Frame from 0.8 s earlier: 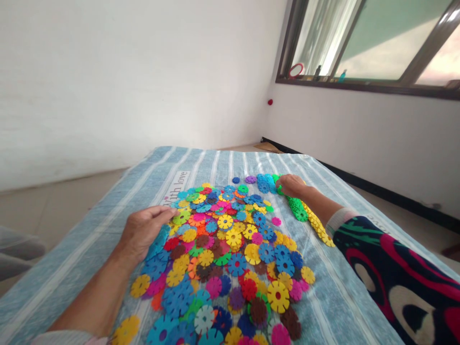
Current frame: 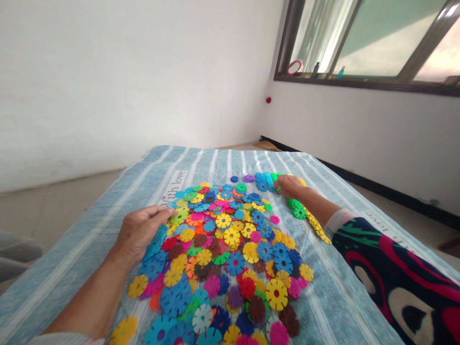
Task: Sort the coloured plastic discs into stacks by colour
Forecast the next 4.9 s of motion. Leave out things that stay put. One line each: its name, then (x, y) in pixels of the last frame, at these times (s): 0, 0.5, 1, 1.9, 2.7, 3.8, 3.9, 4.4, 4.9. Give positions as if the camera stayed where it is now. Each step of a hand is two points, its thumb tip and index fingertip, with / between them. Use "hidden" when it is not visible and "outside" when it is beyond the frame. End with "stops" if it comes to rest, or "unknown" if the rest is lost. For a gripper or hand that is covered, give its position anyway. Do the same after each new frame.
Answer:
small green plastic disc: (275, 179) (280, 189) stops
green plastic flower disc: (198, 299) (198, 299) (198, 299) hidden hidden (200, 324) (203, 320) (210, 307) (289, 240)
left hand: (174, 211)/(172, 211) (175, 212)/(174, 213) (177, 216)/(177, 218) (177, 218)/(179, 220) (178, 217)/(179, 219) (179, 216)/(179, 217) (178, 216)/(179, 216) (177, 214)/(177, 215) (176, 214)/(176, 214)
right hand: (280, 190)/(276, 191) (273, 210)/(273, 215) (247, 288)/(252, 300) outside/(196, 342) (202, 343)/(210, 319) (210, 305)/(221, 318) (213, 300)/(218, 313) (222, 286)/(219, 300) (284, 227)/(278, 229)

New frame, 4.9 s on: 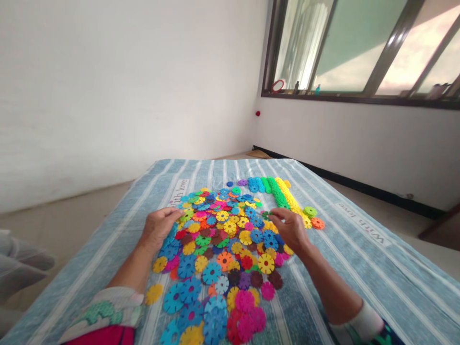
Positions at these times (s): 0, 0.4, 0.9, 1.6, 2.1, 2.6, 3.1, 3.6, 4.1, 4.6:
green plastic flower disc: (267, 216) (284, 206) (284, 208) (284, 208) (284, 208) (284, 208) (284, 208) hidden hidden hidden
green plastic flower disc: hidden hidden hidden hidden (251, 274) (250, 287) (278, 224) (286, 208) (286, 210) (285, 212)
right hand: (269, 216)/(265, 219) (289, 207)/(285, 209) (289, 205)/(286, 205) (257, 271)/(260, 275) (254, 288)/(251, 274) (259, 283)/(254, 286) (280, 223)/(278, 225) (288, 205)/(284, 206) (287, 211)/(282, 211) (243, 243)/(243, 249)

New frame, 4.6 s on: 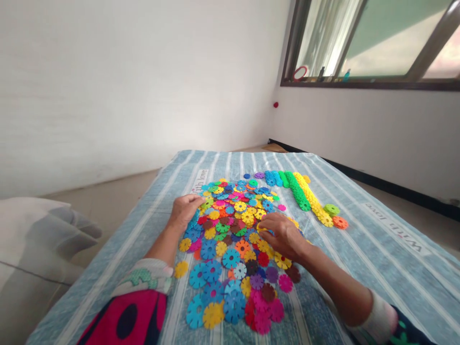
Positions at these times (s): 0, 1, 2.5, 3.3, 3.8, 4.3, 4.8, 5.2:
green plastic flower disc: hidden hidden (250, 242) (277, 230) (306, 205) stops
right hand: (260, 232)/(260, 238) (248, 223)/(252, 232) (251, 250)/(255, 246) (281, 226)/(280, 231) (312, 202)/(307, 206) (310, 202)/(304, 202) (279, 226)/(278, 231) (273, 228)/(274, 218)

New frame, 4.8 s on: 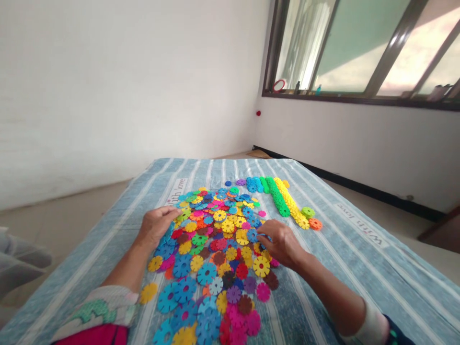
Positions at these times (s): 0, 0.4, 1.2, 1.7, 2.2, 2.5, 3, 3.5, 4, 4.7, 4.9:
right hand: (259, 235)/(259, 240) (254, 237)/(255, 227) (252, 238)/(253, 230) (243, 250)/(243, 237) (242, 256)/(240, 250) (244, 257)/(240, 250) stops

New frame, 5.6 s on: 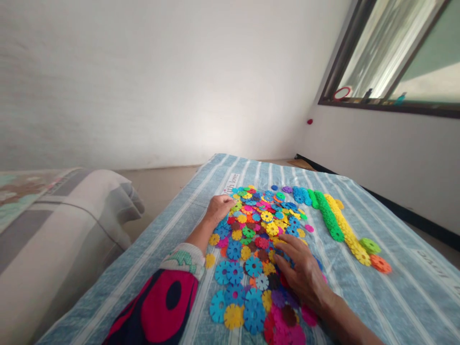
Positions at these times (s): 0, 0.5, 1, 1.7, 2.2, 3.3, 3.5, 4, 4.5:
green plastic flower disc: (249, 233) (248, 232) (284, 230) (338, 231) (339, 234) (339, 234) (339, 234) hidden hidden
green plastic flower disc: (246, 241) (246, 241) (246, 241) (246, 241) (246, 241) (245, 235) (269, 233) (333, 228) (338, 233)
right hand: (276, 254)/(272, 248) (250, 237)/(246, 236) (290, 225)/(286, 232) (338, 226)/(335, 232) (341, 228)/(336, 229) (246, 238)/(251, 245) (254, 237)/(257, 246) (334, 223)/(331, 230) (341, 227)/(341, 235)

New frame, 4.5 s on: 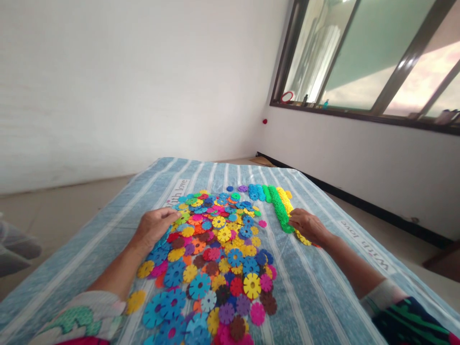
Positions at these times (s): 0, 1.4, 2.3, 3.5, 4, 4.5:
left hand: (184, 213)/(180, 217) (181, 213)/(178, 216) (210, 230)/(213, 220) (209, 229)/(213, 221) (207, 224)/(212, 215) (205, 221)/(211, 212)
right hand: (290, 221)/(291, 229) (242, 274)/(235, 264) (230, 293)/(235, 287) (230, 292)/(235, 290) (229, 292)/(235, 288) (220, 296)/(231, 282)

